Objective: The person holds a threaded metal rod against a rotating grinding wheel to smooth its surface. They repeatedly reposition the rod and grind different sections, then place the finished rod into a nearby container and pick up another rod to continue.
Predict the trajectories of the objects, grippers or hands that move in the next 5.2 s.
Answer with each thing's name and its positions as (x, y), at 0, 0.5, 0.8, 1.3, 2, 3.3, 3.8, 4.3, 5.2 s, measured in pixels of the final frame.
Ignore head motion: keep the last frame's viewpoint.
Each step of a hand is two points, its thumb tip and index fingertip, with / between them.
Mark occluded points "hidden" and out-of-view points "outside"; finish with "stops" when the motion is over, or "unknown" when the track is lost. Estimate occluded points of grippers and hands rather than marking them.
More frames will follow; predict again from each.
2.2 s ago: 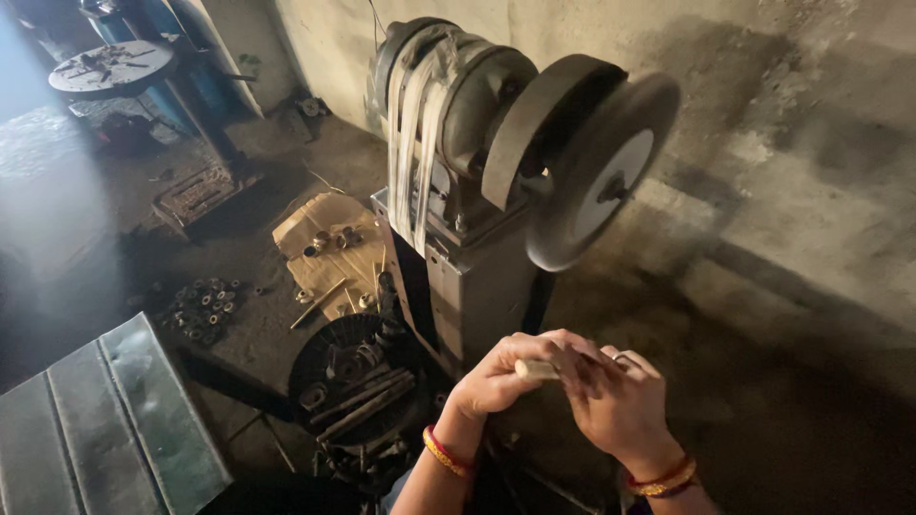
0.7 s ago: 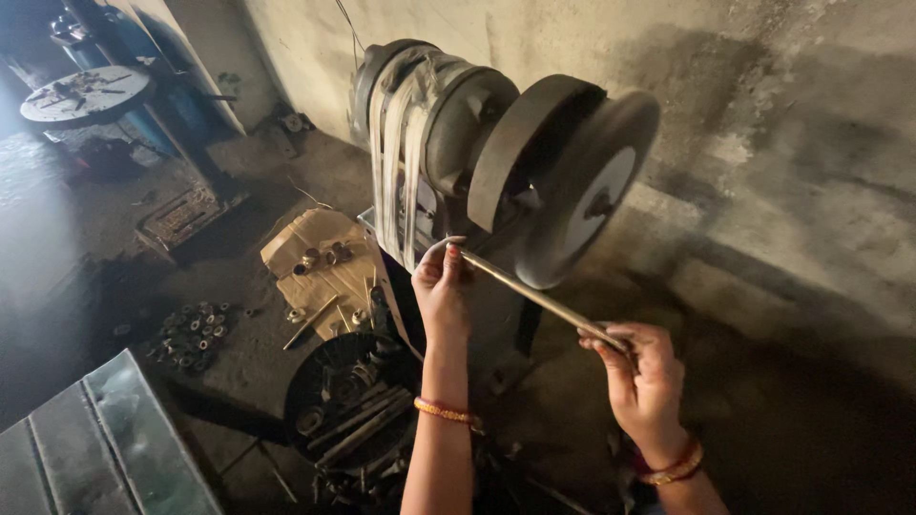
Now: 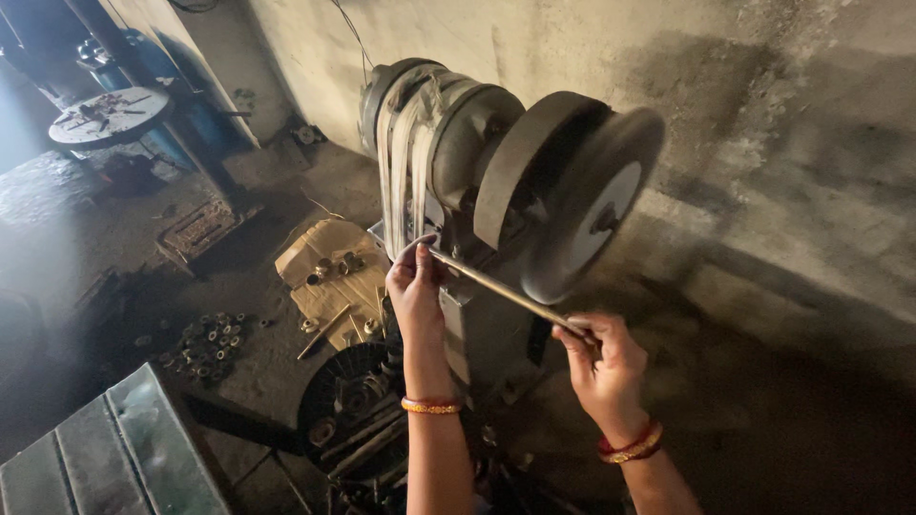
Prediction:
threaded metal rod: (512, 295) (561, 322) (532, 307) (519, 299) (573, 332) (558, 319) (526, 302) (529, 299) (549, 313)
left hand: (423, 243)/(434, 235) (467, 263)/(476, 256) (443, 258)/(449, 250) (432, 255)/(436, 247) (482, 272)/(481, 266) (475, 266)/(472, 266) (449, 258)/(447, 251) (453, 259)/(449, 245) (466, 265)/(463, 250)
right hand: (562, 329)/(576, 320) (625, 365)/(645, 359) (590, 344)/(609, 335) (569, 329)/(593, 315) (628, 377)/(647, 371) (621, 355)/(637, 348) (585, 339)/(603, 332) (586, 336)/(603, 334) (610, 355)/(623, 346)

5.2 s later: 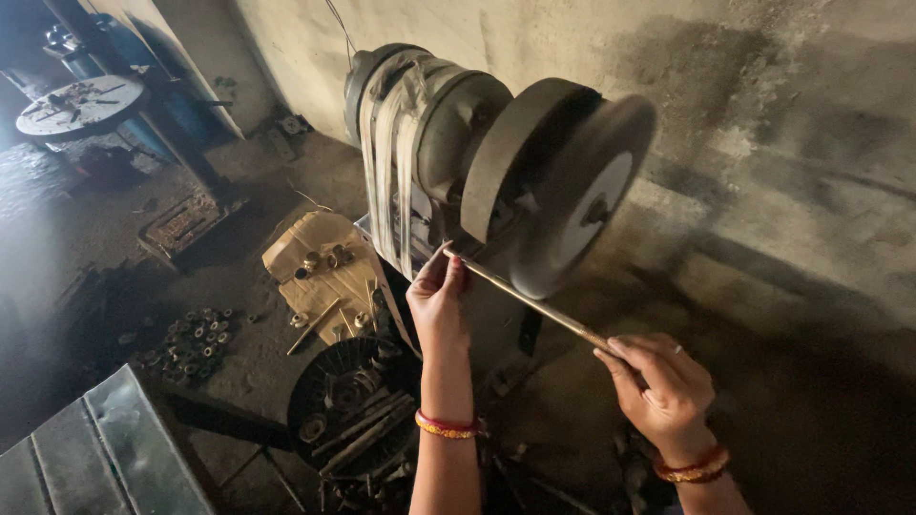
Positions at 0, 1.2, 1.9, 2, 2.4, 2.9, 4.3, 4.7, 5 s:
threaded metal rod: (540, 306) (505, 290) (536, 300) (546, 306) (547, 311) (506, 291) (506, 290) (515, 292) (556, 315)
left hand: (456, 257)/(453, 243) (432, 259)/(426, 243) (457, 262)/(454, 246) (466, 266)/(464, 253) (450, 258)/(452, 252) (419, 259)/(417, 248) (437, 260)/(432, 243) (446, 262)/(438, 245) (485, 273)/(477, 252)
right hand: (602, 348)/(614, 339) (572, 315)/(579, 319) (604, 336)/(613, 329) (616, 348)/(625, 342) (602, 349)/(612, 332) (567, 317)/(577, 304) (566, 317)/(592, 319) (579, 324)/(605, 328) (624, 369)/(653, 362)

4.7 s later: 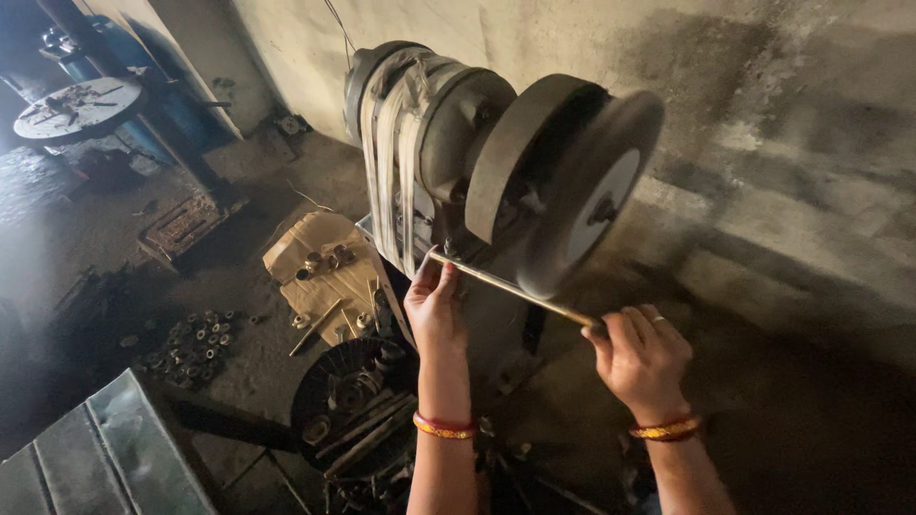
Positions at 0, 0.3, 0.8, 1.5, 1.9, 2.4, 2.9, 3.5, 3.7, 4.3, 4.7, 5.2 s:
threaded metal rod: (520, 292) (562, 315) (574, 318) (555, 307) (512, 290) (517, 290) (572, 313) (558, 311) (562, 310) (567, 313) (564, 312) (528, 295)
left hand: (449, 262)/(440, 244) (488, 273)/(480, 252) (495, 274)/(490, 258) (473, 270)/(470, 253) (437, 270)/(433, 253) (444, 267)/(439, 253) (492, 271)/(485, 259) (485, 265)/(481, 253) (490, 265)/(487, 252) (496, 266)/(492, 253) (491, 267)/(489, 250) (461, 262)/(455, 244)
right hand: (585, 323)/(611, 327) (632, 369)/(660, 361) (668, 353)/(679, 381) (640, 342)/(647, 353) (596, 314)/(601, 322) (599, 311)/(603, 323) (641, 369)/(649, 391) (639, 359)/(664, 396) (647, 357)/(672, 402) (654, 360)/(679, 407) (639, 364)/(667, 403) (609, 327)/(623, 370)

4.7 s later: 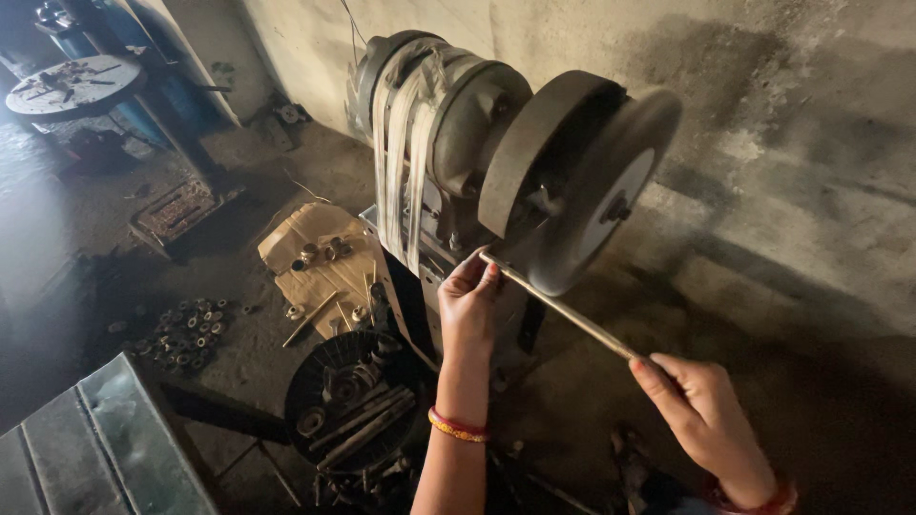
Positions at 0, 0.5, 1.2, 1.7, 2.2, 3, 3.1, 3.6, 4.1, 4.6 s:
threaded metal rod: (565, 310) (530, 292) (555, 305) (514, 286) (517, 285) (528, 291) (520, 287) (516, 285) (551, 302) (511, 284)
left hand: (494, 264)/(492, 247) (464, 257)/(457, 240) (486, 261)/(477, 244) (444, 259)/(434, 242) (450, 258)/(440, 241) (464, 255)/(450, 239) (454, 255)/(440, 239) (453, 253)/(442, 232) (489, 268)/(479, 242) (452, 259)/(447, 241)
right hand: (639, 365)/(665, 404) (611, 327)/(623, 370) (637, 345)/(653, 393) (598, 303)/(613, 356) (615, 297)/(611, 354) (633, 306)/(629, 365) (619, 299)/(617, 356) (611, 308)/(609, 361) (619, 356)/(641, 392) (581, 320)/(587, 346)

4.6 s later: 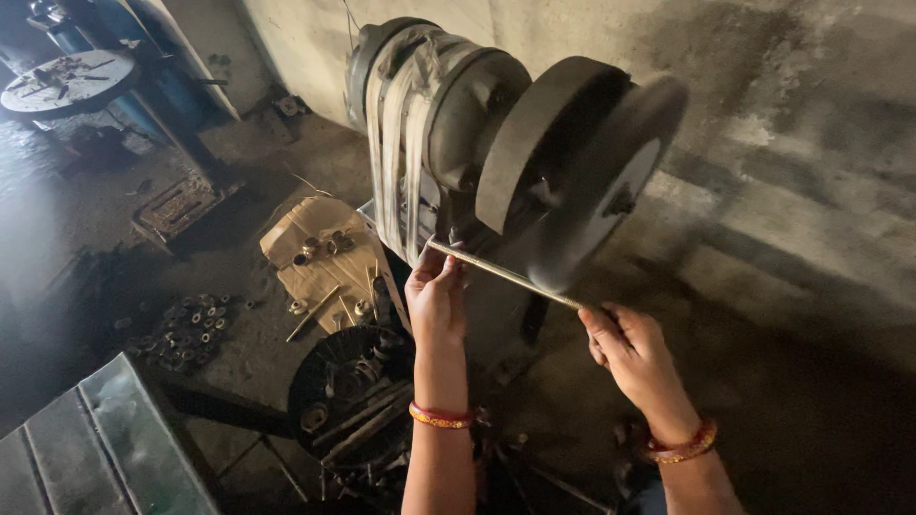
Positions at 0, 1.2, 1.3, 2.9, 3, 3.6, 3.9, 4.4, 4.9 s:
threaded metal rod: (512, 278) (578, 314) (587, 337) hidden (689, 401) (756, 474) (769, 484) (808, 496) outside
left hand: (453, 253)/(447, 235) (481, 273)/(488, 266) (484, 328)/(485, 316) outside outside outside outside outside outside
right hand: (584, 314)/(591, 340) (653, 362)/(655, 342) (668, 359)/(672, 337) unknown

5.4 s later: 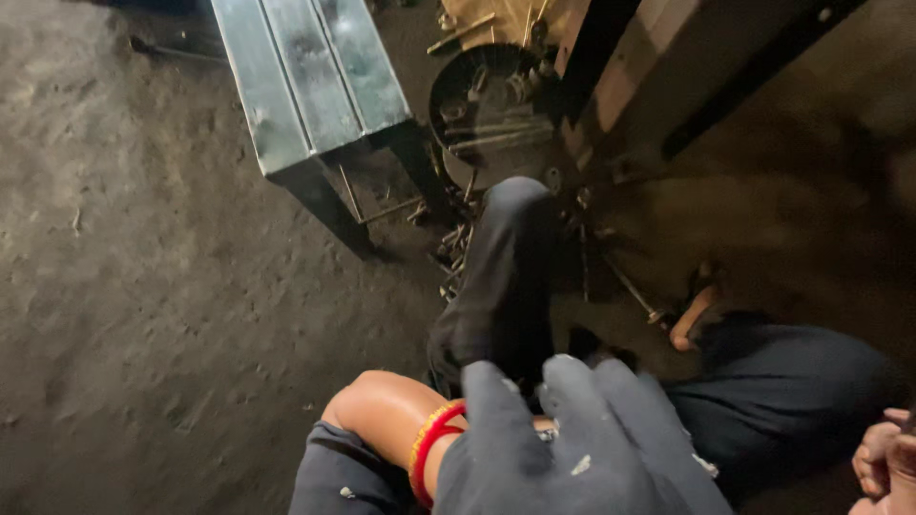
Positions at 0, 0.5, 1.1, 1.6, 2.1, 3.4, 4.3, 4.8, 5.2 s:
threaded metal rod: (861, 384) (864, 406) (852, 402) (901, 219) (873, 75) (820, 98) (839, 104) (824, 86) (834, 115)
left hand: (524, 418)/(536, 405) (487, 441)/(497, 432) (449, 449)/(455, 442) (478, 270)/(472, 265) (820, 101)/(857, 103) (838, 86)/(846, 103) (857, 97)/(859, 109) (831, 71)/(836, 94) (853, 100)/(848, 122)
right hand: (852, 386)/(812, 408) (849, 427)/(846, 435) (842, 416)/(842, 416) (904, 257)/outside outside (846, 149)/(872, 142) (858, 156)/(899, 142) (843, 135)/(871, 125) (852, 182)/(890, 157)

